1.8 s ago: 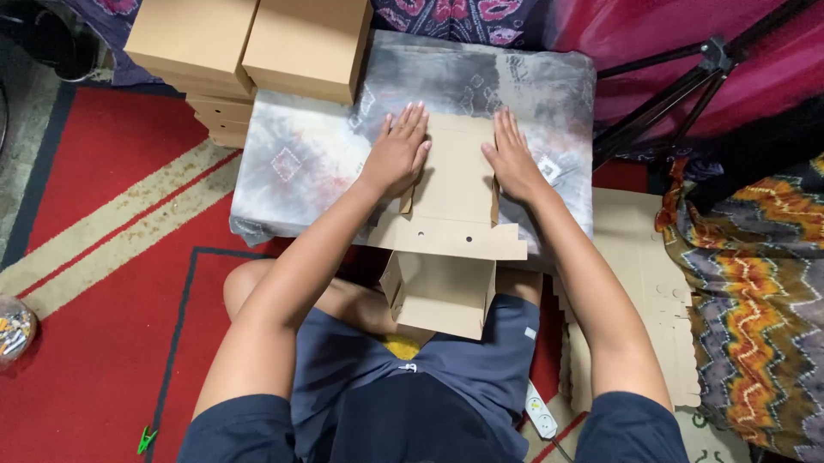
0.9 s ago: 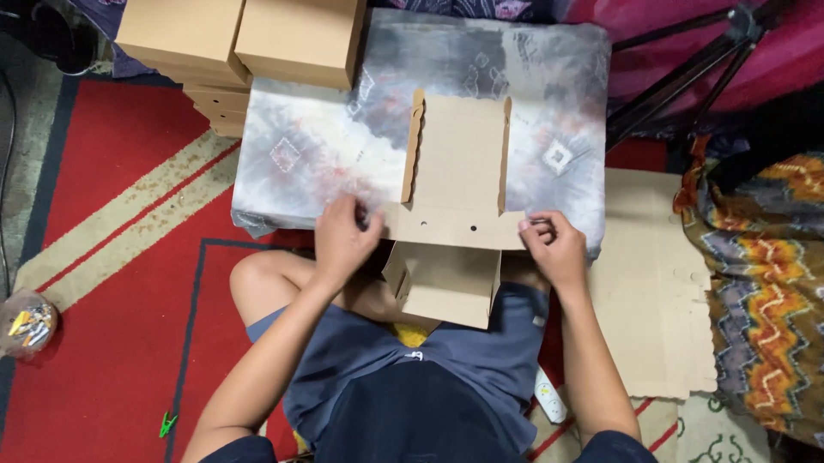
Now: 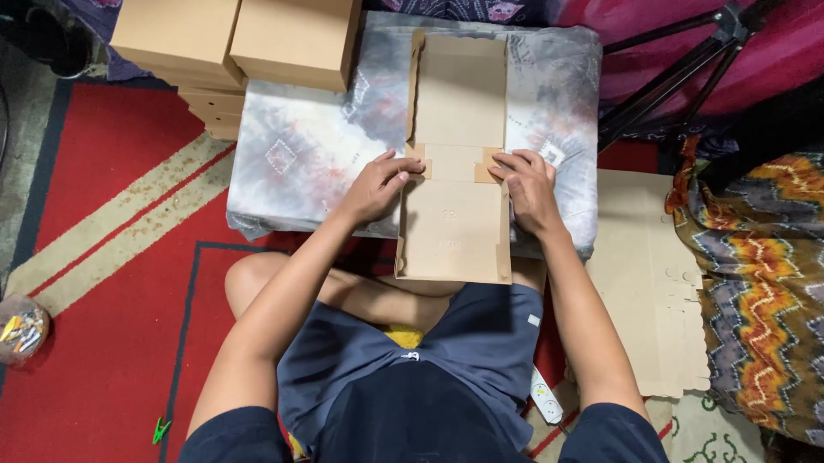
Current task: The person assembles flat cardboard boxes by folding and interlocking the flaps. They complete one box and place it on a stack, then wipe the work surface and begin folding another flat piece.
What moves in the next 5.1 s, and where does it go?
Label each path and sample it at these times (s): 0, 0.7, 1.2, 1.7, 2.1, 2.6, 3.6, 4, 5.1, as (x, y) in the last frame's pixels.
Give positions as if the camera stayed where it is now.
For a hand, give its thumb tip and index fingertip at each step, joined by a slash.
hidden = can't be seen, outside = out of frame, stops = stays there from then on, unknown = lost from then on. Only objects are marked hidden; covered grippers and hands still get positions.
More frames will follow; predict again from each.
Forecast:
left hand: (406, 173)/(422, 171) (414, 163)/(402, 141) (413, 177)/(392, 160) (392, 185)/(390, 177) (391, 175)/(389, 169) (400, 167)/(395, 156) (407, 167)/(410, 148) (402, 174)/(399, 173) (400, 173)/(405, 177)
right hand: (511, 174)/(489, 171) (514, 167)/(517, 145) (503, 163)/(503, 144) (507, 128)/(516, 119) (518, 112)/(514, 98) (517, 132)/(530, 99) (422, 131)/(431, 130) (415, 142)/(423, 134) (407, 179)/(415, 170)

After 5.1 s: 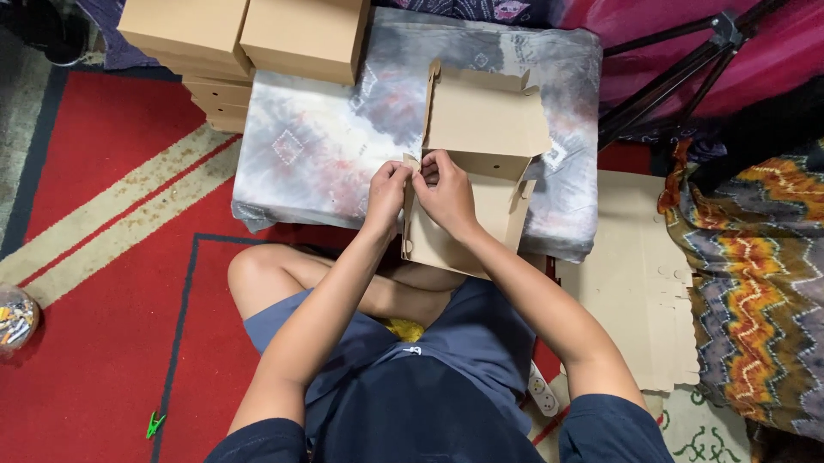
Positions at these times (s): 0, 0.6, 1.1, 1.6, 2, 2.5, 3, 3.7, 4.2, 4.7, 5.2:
right hand: (416, 175)/(424, 166) (425, 162)/(422, 168) (429, 165)/(426, 170) (427, 168)/(426, 169) (425, 173)/(429, 165) (425, 173)/(424, 165) (430, 166)/(426, 160) (428, 168)/(426, 172) (435, 187)/(432, 178) (432, 199)/(434, 187) (437, 209)/(435, 191)

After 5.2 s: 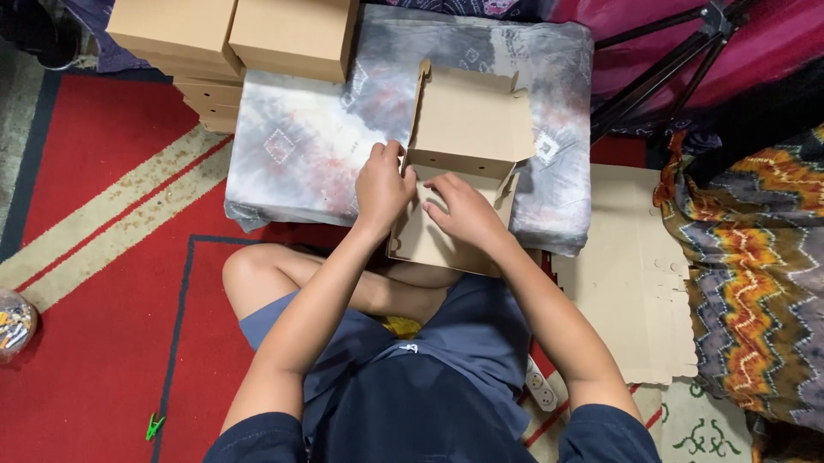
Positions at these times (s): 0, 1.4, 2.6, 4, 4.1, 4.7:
brown cardboard box with scalloped lid flaps: (462, 165) (462, 166) (462, 164) (451, 158) (450, 157) (449, 149)
left hand: (408, 171)/(400, 158) (501, 180)/(505, 185) (500, 177)/(499, 178) (401, 169)/(392, 151) (395, 168)/(383, 155) (389, 157)/(385, 160)
right hand: (428, 206)/(426, 188) (511, 188)/(512, 197) (505, 186)/(513, 191) (500, 181)/(506, 162) (498, 184)/(504, 173) (498, 163)/(507, 178)

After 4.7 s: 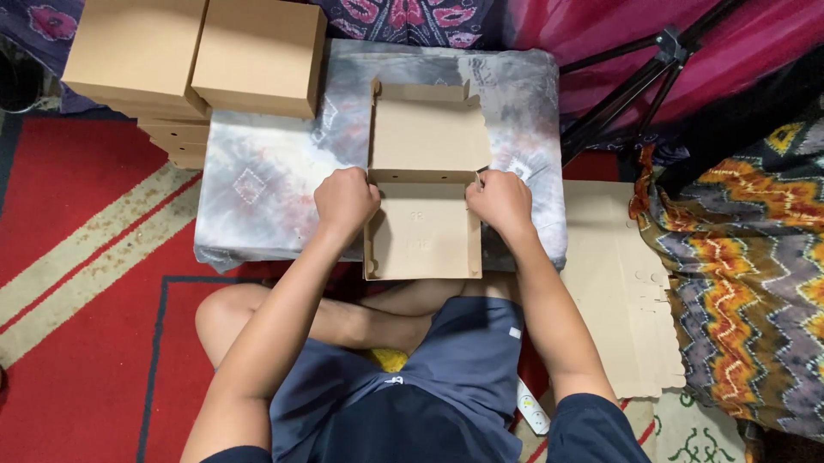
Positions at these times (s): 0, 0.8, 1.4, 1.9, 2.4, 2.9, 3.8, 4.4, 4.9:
brown cardboard box with scalloped lid flaps: (425, 177) (423, 174) (421, 185) (419, 183) (422, 176) (431, 159) (438, 155) (443, 190) (437, 196)
left hand: (365, 189)/(361, 192) (373, 193)/(346, 204) (374, 258)/(354, 264) (366, 262)/(354, 266) (377, 148)/(364, 164) (383, 128)/(378, 121) (375, 122)/(380, 112) (385, 236)/(382, 197) (389, 222)/(382, 206)
right hand: (475, 190)/(484, 203) (466, 199)/(493, 220) (472, 259)/(488, 267) (466, 266)/(482, 271) (487, 158)/(486, 162) (497, 130)/(495, 113) (515, 116)/(509, 109) (494, 212)/(521, 174) (471, 230)/(489, 208)

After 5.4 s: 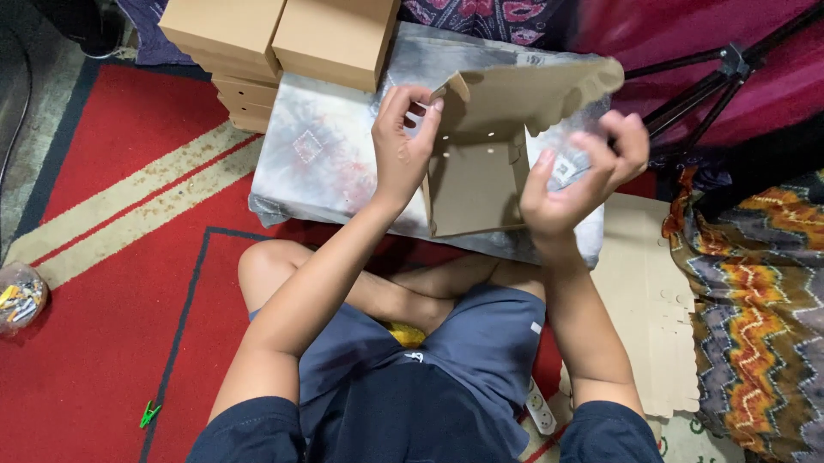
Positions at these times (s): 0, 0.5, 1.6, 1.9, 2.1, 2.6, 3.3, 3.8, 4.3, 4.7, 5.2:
brown cardboard box with scalloped lid flaps: (487, 139) (475, 137) (472, 140) (473, 138) (472, 139) (475, 140) (479, 148) (484, 147) (486, 152) (490, 152) (485, 164)
left hand: (436, 103)/(434, 109) (440, 107)/(439, 112) (443, 116)/(443, 110) (441, 115)/(441, 111) (444, 119)/(444, 111) (447, 124)/(435, 112) (432, 129)/(434, 120) (438, 126)/(439, 122) (426, 120)/(426, 109) (450, 141)/(428, 125) (588, 162)/(548, 157)
right hand: (552, 158)/(571, 145) (461, 95)/(462, 101) (450, 115)/(453, 117) (444, 123)/(445, 116) (455, 121)/(450, 116) (459, 123)/(450, 124) (456, 128)/(450, 124) (457, 144)/(452, 139) (556, 171)/(563, 170) (565, 133)/(574, 121) (561, 148)/(558, 149)

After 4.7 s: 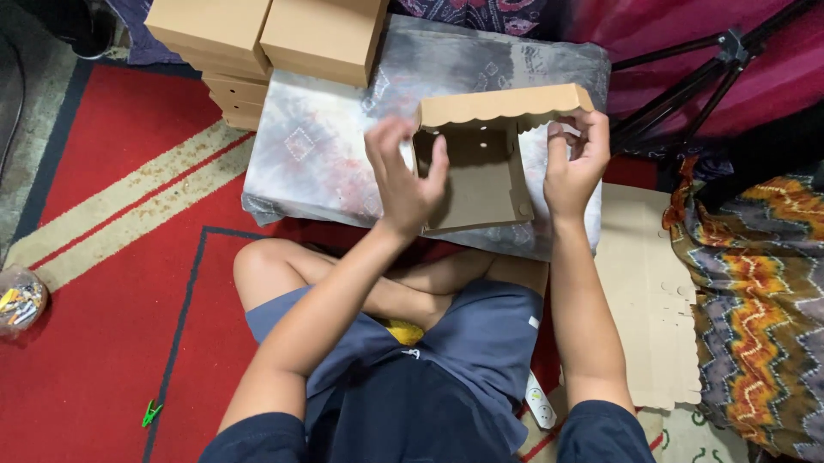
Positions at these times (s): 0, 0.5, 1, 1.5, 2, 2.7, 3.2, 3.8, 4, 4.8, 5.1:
brown cardboard box with scalloped lid flaps: (482, 149) (476, 162) (468, 160) stops
left hand: (437, 140)/(414, 124) (579, 158)/(539, 154) (555, 157)/(545, 160) (546, 157)/(538, 153) (555, 150)/(543, 144) (537, 158)/(529, 154) (536, 151)/(539, 149) stops
right hand: (557, 128)/(566, 116) (553, 144)/(550, 145) (561, 141)/(556, 141) (557, 144)/(556, 143) (554, 144)/(551, 142) (550, 144)/(544, 141) (552, 141)/(547, 141) (556, 141)/(548, 144) (549, 144)/(544, 146) (555, 148)/(550, 146) (553, 146)/(551, 145)

